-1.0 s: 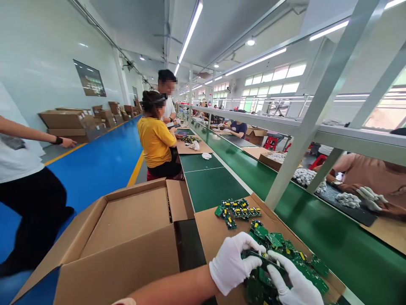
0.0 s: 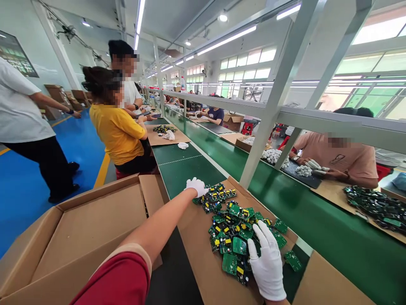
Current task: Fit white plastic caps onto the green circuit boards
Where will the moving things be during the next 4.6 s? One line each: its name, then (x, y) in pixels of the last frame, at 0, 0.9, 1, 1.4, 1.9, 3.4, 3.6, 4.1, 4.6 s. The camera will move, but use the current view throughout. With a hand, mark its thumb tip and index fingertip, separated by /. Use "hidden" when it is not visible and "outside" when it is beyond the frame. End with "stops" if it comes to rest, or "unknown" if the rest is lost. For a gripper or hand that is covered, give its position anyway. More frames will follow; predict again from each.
strip of joined circuit boards: (213, 189) (227, 251) (227, 253) (227, 255) (226, 249) hidden hidden hidden hidden
strip of joined circuit boards: (223, 196) (223, 196) (223, 196) (223, 196) (223, 196) (226, 191) (227, 187) (222, 240) (213, 240)
left hand: (209, 187)/(205, 186) (234, 261)/(231, 240) (231, 260)/(229, 246) (230, 260)/(232, 250) (226, 252)/(228, 242) (224, 193)/(218, 189) (223, 187)/(217, 187) (221, 244)/(219, 238) (212, 243)/(210, 238)
right hand: (251, 238)/(254, 224) (239, 230)/(249, 246) (239, 231)/(247, 246) (237, 232)/(247, 245) (241, 232)/(243, 244) (259, 225)/(257, 213) (263, 221)/(260, 210) (239, 217)/(244, 233) (223, 240)/(223, 245)

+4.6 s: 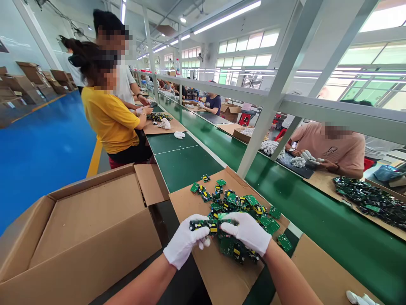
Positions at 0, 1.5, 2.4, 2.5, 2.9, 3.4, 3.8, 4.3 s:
green circuit board: (284, 243) (284, 243) (284, 243) (284, 243) (284, 243) (276, 266) (295, 291) outside
left hand: (212, 228)/(209, 223) (207, 211)/(215, 229) (221, 209)/(221, 194) (220, 206)/(220, 194) (204, 191)/(201, 180) (205, 185)/(204, 177) outside/(322, 303) outside
right hand: (222, 225)/(222, 230) (215, 231)/(218, 239) (236, 204)/(241, 190) (230, 197)/(233, 186) (241, 189)/(238, 183) (318, 247)/(290, 232) outside/(339, 273) outside

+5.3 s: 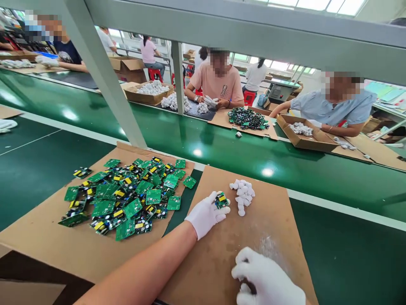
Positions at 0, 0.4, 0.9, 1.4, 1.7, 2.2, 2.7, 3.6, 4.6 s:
green circuit board: (221, 200) (221, 202) (226, 208) (224, 206) (225, 206) (227, 205) (229, 206) (229, 209) (231, 210)
left hand: (216, 191)/(222, 195) (220, 195)/(221, 199) (226, 200)/(224, 204) (226, 200)/(227, 200) (226, 200)/(227, 198) (225, 200)/(226, 201) (228, 204)/(231, 203) (238, 215)/(236, 203) (234, 209)/(237, 213)
right hand: (243, 278)/(235, 274) (246, 254)/(238, 244) (239, 259)/(234, 231) (248, 255)/(242, 230) (247, 243)/(240, 234) (251, 233)/(244, 227) (251, 211)/(243, 205) (238, 213)/(235, 209) (232, 214)/(235, 197)

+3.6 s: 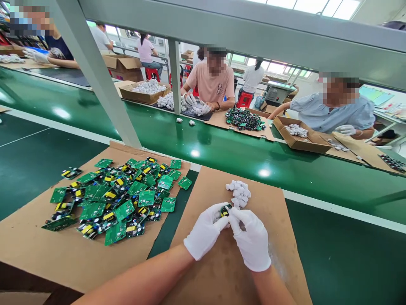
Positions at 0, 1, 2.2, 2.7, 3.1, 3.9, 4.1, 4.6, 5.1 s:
green circuit board: (225, 211) (228, 212) (230, 211) (231, 214) (230, 213) (223, 183) (221, 165) (211, 158) (202, 156)
white plastic cap: (231, 210) hidden (230, 217) (231, 218) (230, 218) (223, 188) (219, 182) (209, 168) (202, 159)
left hand: (234, 217)/(232, 205) (230, 211)/(234, 215) (230, 210)/(235, 217) (234, 214)/(237, 219) (239, 217)/(238, 217) (229, 185)/(225, 189) (230, 166)/(224, 172) (211, 153)/(206, 148) (188, 165)/(182, 162)
right hand: (234, 216)/(231, 211) (228, 216)/(231, 199) (231, 216)/(227, 201) (227, 220)/(226, 204) (234, 214)/(227, 202) (259, 202)/(254, 193) (257, 201)/(252, 193) (255, 204)/(248, 196) (246, 207)/(241, 199)

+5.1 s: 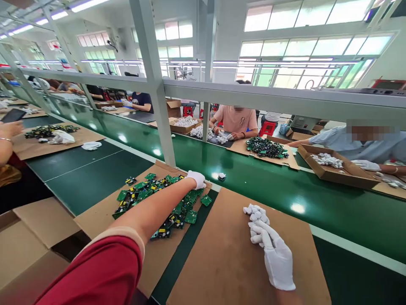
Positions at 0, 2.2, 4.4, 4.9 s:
left hand: (209, 183)/(205, 180) (215, 201)/(221, 209) unknown
right hand: (260, 228)/(256, 221) (266, 225)/(264, 214) unknown

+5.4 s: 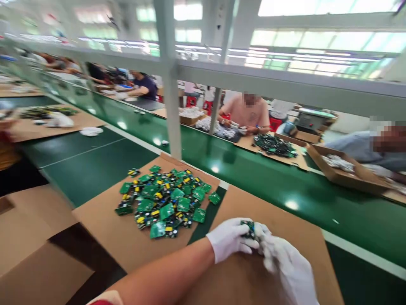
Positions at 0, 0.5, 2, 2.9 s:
green circuit board: (247, 229) (256, 236) (253, 233) (257, 236)
white plastic cap: hidden (268, 246) (258, 237) (259, 242)
left hand: (254, 227)/(261, 230) (261, 234)/(270, 232) (263, 239)/(265, 234) (263, 238)/(269, 238)
right hand: (271, 245)/(267, 246) (273, 243)/(266, 240) (257, 242)/(251, 231) (254, 242)/(253, 224)

